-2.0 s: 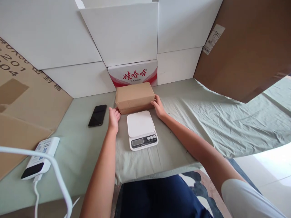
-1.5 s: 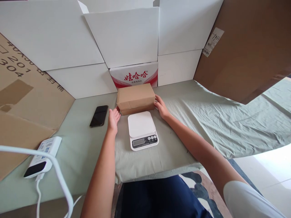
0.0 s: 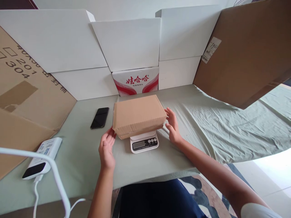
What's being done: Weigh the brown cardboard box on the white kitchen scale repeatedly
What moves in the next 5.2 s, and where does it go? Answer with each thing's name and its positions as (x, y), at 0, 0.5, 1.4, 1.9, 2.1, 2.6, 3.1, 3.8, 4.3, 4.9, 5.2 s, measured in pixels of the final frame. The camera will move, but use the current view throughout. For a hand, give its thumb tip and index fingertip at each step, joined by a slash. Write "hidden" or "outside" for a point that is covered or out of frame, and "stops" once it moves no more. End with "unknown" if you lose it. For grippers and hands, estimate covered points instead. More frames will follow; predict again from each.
small brown cardboard box: (139, 116) (139, 116) (139, 116) (139, 113) (137, 99) (137, 101) (137, 101) (137, 111) (138, 115) stops
left hand: (105, 139)/(110, 129) (107, 140)/(114, 129) (102, 138)/(112, 129) (108, 133)/(115, 126) (110, 113)/(117, 110) (113, 109)/(119, 108) (114, 110)/(118, 108) (107, 138)/(113, 126) (107, 143)/(114, 130) (110, 135)/(113, 132) (113, 135)/(117, 133)
right hand: (165, 123)/(166, 109) (163, 125)/(162, 112) (165, 121)/(163, 112) (162, 120)/(160, 109) (156, 108)/(156, 99) (153, 105)/(154, 98) (156, 105)/(155, 98) (160, 122)/(159, 108) (161, 124)/(161, 112) (167, 119)/(164, 115) (166, 119)/(163, 116)

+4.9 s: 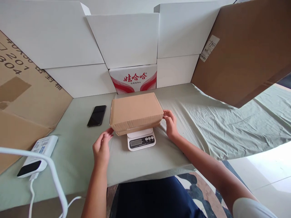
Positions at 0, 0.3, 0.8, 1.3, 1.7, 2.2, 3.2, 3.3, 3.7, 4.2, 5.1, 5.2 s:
small brown cardboard box: (136, 113) (136, 113) (136, 113) (131, 93) (133, 99) (133, 100) (133, 95) (133, 95) (137, 114) stops
left hand: (107, 133)/(111, 130) (110, 133)/(114, 131) (111, 134)/(113, 127) (113, 109)/(111, 103) (119, 111)/(118, 106) (117, 111)/(117, 107) (119, 110)/(119, 111) unknown
right hand: (164, 117)/(161, 113) (163, 117)/(160, 115) (163, 117)/(160, 109) (151, 103)/(151, 92) (149, 106)/(149, 96) (148, 120)/(153, 104) (147, 107)/(150, 94) (150, 110)/(153, 96) (159, 128)/(160, 113) (161, 126)/(163, 111) (168, 119)/(168, 109) (165, 121)/(165, 109)

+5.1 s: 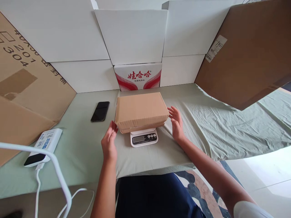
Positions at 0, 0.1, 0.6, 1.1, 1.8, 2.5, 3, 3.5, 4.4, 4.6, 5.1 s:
small brown cardboard box: (141, 112) (141, 112) (141, 112) (141, 110) (139, 96) (139, 96) (139, 95) (142, 111) stops
left hand: (114, 131)/(112, 122) (116, 131)/(116, 123) (118, 132)/(120, 125) (117, 130)/(119, 122) (115, 103)/(117, 101) (109, 103)/(112, 100) (119, 103)/(121, 101) (114, 133)/(117, 123) (97, 135)/(102, 122) stops
right hand: (171, 118)/(171, 107) (168, 120)/(168, 108) (165, 122)/(164, 109) (165, 120)/(163, 108) (158, 98)/(160, 90) (164, 97)/(165, 91) (155, 102)/(156, 92) (164, 122)/(165, 108) (184, 111)/(187, 102) (182, 111)/(184, 102) (180, 111)/(181, 103)

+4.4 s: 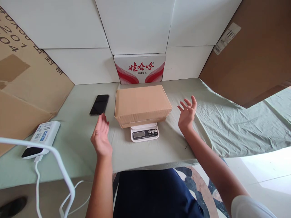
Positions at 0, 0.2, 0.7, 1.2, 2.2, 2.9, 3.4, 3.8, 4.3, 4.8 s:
small brown cardboard box: (142, 106) (142, 106) (142, 106) (143, 106) (138, 89) (138, 90) (141, 91) (145, 105) stops
left hand: (97, 129)/(101, 116) (97, 129)/(101, 116) (99, 129)/(103, 116) (110, 127)/(114, 117) (94, 97)/(100, 92) (116, 95)/(120, 94) (117, 106)/(119, 101) (116, 127)/(120, 117) (114, 127)/(118, 118) (107, 127)/(108, 115)
right hand: (188, 106)/(192, 97) (187, 106)/(189, 97) (184, 107)/(185, 98) (172, 111)/(169, 100) (175, 88)/(180, 83) (156, 94)/(155, 86) (160, 102)/(163, 89) (166, 117)/(168, 103) (165, 116)/(167, 103) (173, 112)/(176, 99)

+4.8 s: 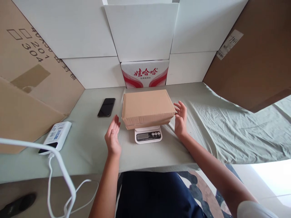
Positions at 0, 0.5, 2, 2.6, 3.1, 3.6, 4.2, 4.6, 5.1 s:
small brown cardboard box: (148, 109) (148, 109) (148, 94) (145, 95) (145, 95) (146, 94) (147, 108) stops
left hand: (113, 128)/(115, 117) (114, 127)/(116, 116) (120, 111)/(123, 103) (126, 101)/(128, 100) (118, 101)/(122, 99) (124, 111)/(125, 104) (123, 127)/(124, 118) (117, 125)/(118, 115) (120, 126)/(123, 118)
right hand: (175, 115)/(179, 103) (178, 112)/(180, 102) (168, 105)/(169, 94) (158, 100)/(160, 92) (162, 101)/(163, 93) (162, 108)/(165, 96) (166, 119)/(169, 107) (177, 113)/(178, 103) (171, 117)/(169, 107)

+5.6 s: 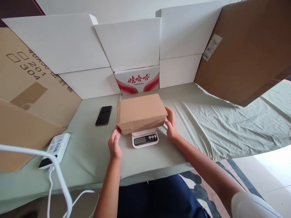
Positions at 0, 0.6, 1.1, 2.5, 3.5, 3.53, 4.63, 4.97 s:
small brown cardboard box: (141, 113) (139, 98) (140, 101) stops
left hand: (117, 133)/(118, 124) (120, 110)/(123, 107) (110, 109)/(119, 107) (107, 112)/(116, 107) (108, 109)/(108, 115) (107, 109)/(108, 117) (113, 117)/(106, 121) (111, 115)/(106, 121)
right hand: (164, 118)/(163, 108) (155, 103)/(156, 95) (156, 103)/(156, 97) (157, 102)/(156, 99) (157, 102)/(156, 99) (157, 102)/(156, 100) (157, 104)/(164, 107) (160, 101)/(166, 106)

